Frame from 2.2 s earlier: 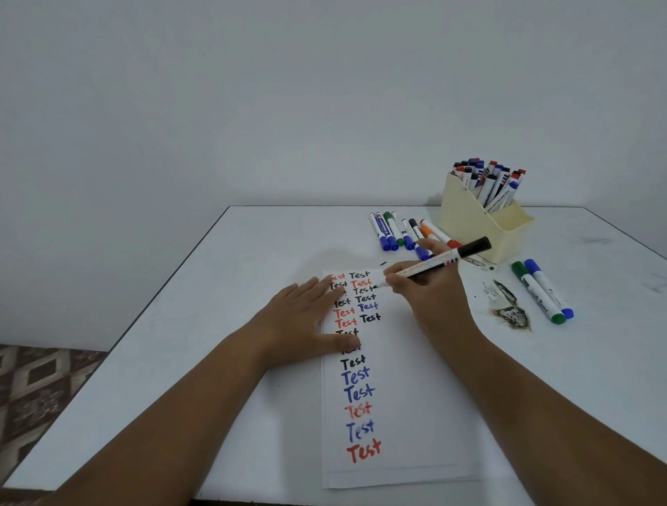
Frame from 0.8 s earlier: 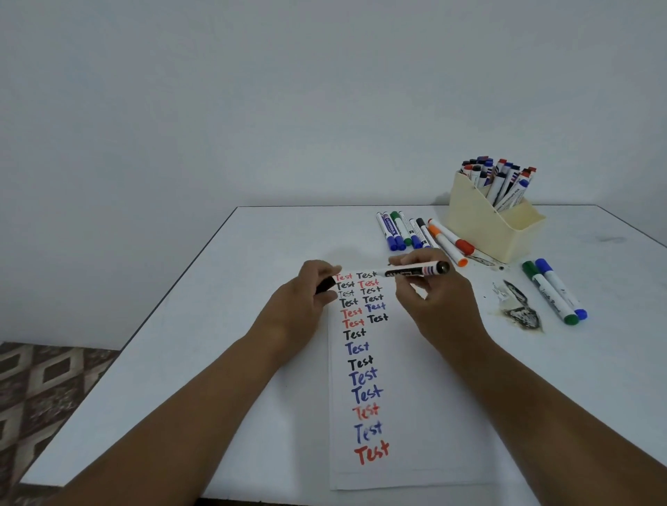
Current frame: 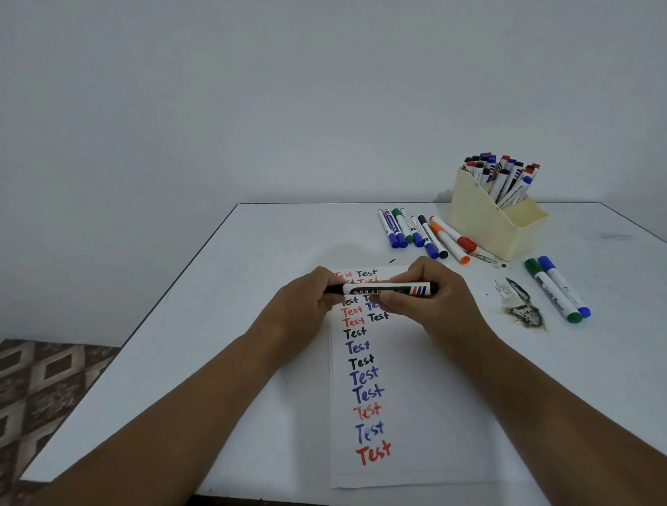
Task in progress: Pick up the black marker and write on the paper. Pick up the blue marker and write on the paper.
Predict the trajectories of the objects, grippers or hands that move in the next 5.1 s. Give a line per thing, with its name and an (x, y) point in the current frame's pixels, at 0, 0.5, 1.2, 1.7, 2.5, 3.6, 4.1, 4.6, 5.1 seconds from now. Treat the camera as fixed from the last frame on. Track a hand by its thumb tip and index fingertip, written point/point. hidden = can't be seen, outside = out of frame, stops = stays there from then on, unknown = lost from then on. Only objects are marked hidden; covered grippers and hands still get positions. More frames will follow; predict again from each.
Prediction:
black marker: (381, 289) (385, 288) (547, 146) (496, 174) hidden hidden hidden hidden hidden
blue marker: (388, 228) (388, 228) (388, 228) (388, 228) (383, 227) (350, 271) (370, 261) (365, 268) (388, 242)
left hand: (333, 291)/(341, 287) (349, 294)/(344, 289) (363, 306)/(348, 272) (361, 306)/(345, 271) (360, 302)/(344, 268) (345, 289)/(327, 250) (347, 284)/(340, 250) (344, 283)/(346, 279) (326, 280)/(328, 265)
right hand: (379, 298)/(390, 288) (383, 294)/(389, 283) (558, 141)/(575, 108) (500, 189)/(500, 158) (389, 243)/(383, 245) (363, 280)/(364, 270) (364, 275)/(361, 263) (356, 278)/(361, 264) (385, 245)/(384, 242)

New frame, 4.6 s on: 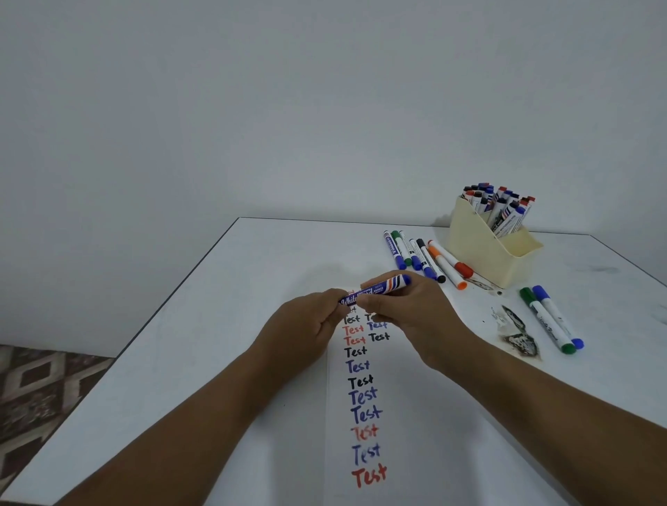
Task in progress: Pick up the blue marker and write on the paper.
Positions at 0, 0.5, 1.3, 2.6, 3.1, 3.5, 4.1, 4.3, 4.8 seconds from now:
blue marker: (370, 292) (395, 269) (361, 298) (429, 279) (428, 301) (427, 302) (430, 301) stops
left hand: (346, 304)/(347, 300) (327, 299)/(329, 285) (331, 301)/(335, 296) (370, 354)/(355, 294) (360, 336)/(358, 303) stops
right hand: (358, 300)/(363, 286) (388, 269)/(387, 265) (379, 303)/(365, 289) (400, 276)/(404, 281) (381, 323)/(392, 324) (378, 324)/(391, 326) (384, 322)/(396, 324) (383, 324)/(396, 327) (390, 324)/(401, 326)

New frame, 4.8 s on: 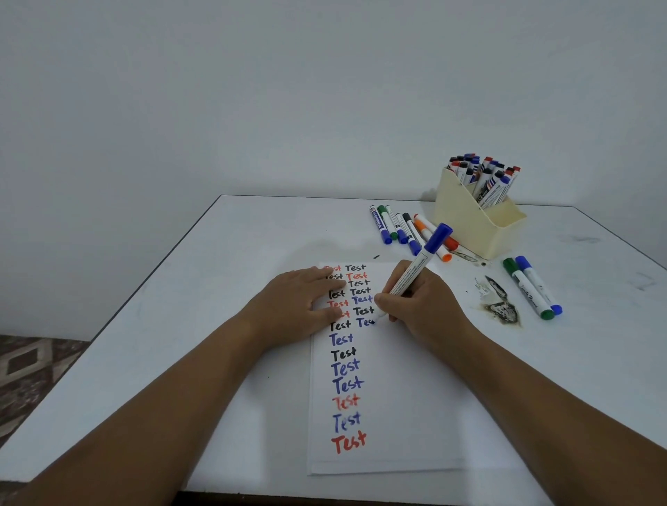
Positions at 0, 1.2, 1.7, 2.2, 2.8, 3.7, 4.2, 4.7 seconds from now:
blue marker: (415, 267) (405, 226) (355, 284) (381, 252) (384, 255) (363, 260) stops
left hand: (341, 307)/(343, 277) (343, 306)/(336, 257) (339, 289)/(339, 268) (320, 279)/(318, 235) (322, 282)/(327, 264) (319, 276)/(318, 279) (320, 273)/(317, 277) (334, 283)/(324, 259)
right hand: (374, 296)/(385, 297) (396, 261)/(407, 226) (374, 295)/(368, 276) (383, 261)/(386, 253) (369, 265)/(369, 253) (350, 260)/(357, 258) (347, 259)/(354, 256) (355, 263)/(357, 257)

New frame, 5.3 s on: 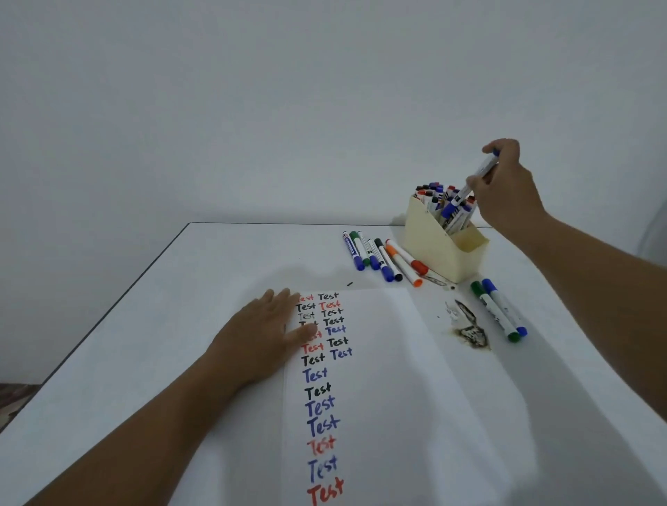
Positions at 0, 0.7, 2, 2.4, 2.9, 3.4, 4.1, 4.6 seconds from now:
blue marker: (353, 250) (353, 250) (316, 286) (314, 297) (333, 291) (331, 299) (339, 291) (327, 304)
left hand: (315, 325)/(298, 291) (316, 325)/(298, 290) (291, 301)/(288, 298) (302, 309)/(288, 294) (304, 311)/(305, 287) (304, 314)/(311, 306) (286, 306)/(293, 290) (288, 309)/(295, 292)
right hand: (476, 175)/(489, 152) (379, 244)/(366, 225) (363, 273)/(346, 264) (322, 306)/(318, 290) (317, 304)/(325, 290) (314, 308)/(321, 299) (345, 297)/(341, 281) (357, 306)/(333, 292)

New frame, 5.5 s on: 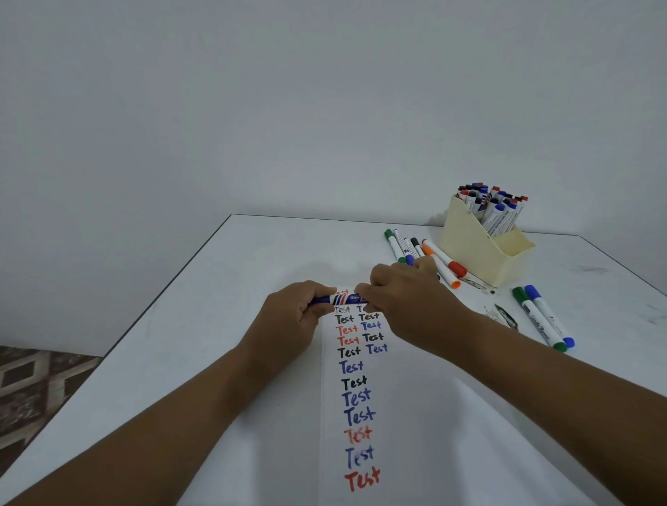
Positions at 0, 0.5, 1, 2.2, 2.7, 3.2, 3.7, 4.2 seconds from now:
blue marker: (359, 298) (427, 275) (433, 311) (432, 316) (436, 316) (440, 314) (451, 304) (375, 292)
left hand: (327, 301)/(331, 290) (360, 340)/(346, 281) (348, 325)/(349, 303) (349, 328)/(349, 303) (349, 328)/(349, 303) (350, 328)/(349, 303) (349, 329)/(348, 303) (351, 317)/(333, 257)
right hand: (370, 304)/(357, 292) (384, 280)/(398, 276) (382, 330)/(394, 323) (388, 334)/(401, 333) (391, 335)/(403, 333) (395, 336)/(407, 330) (401, 310)/(423, 288) (408, 299)/(397, 286)

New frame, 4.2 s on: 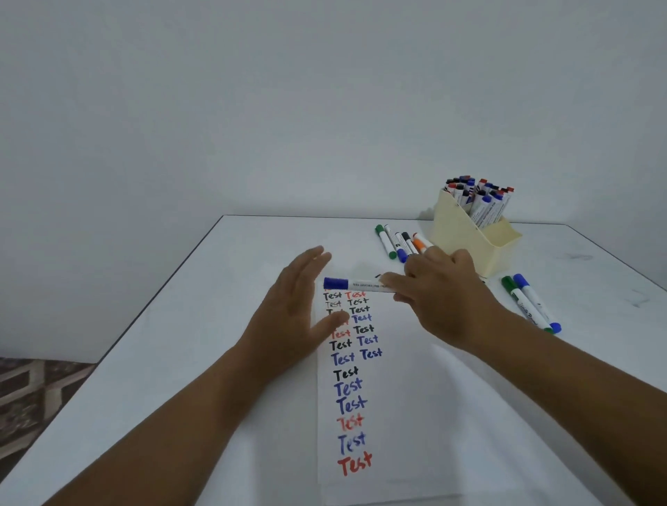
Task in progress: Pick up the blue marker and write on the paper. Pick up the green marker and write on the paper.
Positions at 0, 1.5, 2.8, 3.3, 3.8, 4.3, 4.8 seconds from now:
blue marker: (367, 286) (365, 290) (486, 184) hidden hidden hidden hidden
green marker: (386, 242) (386, 242) (386, 242) (386, 242) (385, 239) (357, 248) (335, 270)
left hand: (344, 311)/(324, 253) (319, 298)/(331, 292) (344, 312)/(328, 282) (345, 313)/(329, 281) (344, 311)/(329, 281) (344, 305)/(321, 256) (326, 287)/(325, 293)
right hand: (399, 291)/(388, 279) (357, 296)/(357, 286) (488, 173)/(493, 155) (436, 209)/(420, 193) (394, 255)/(380, 247) (370, 239)/(358, 238) (343, 264)/(330, 250)

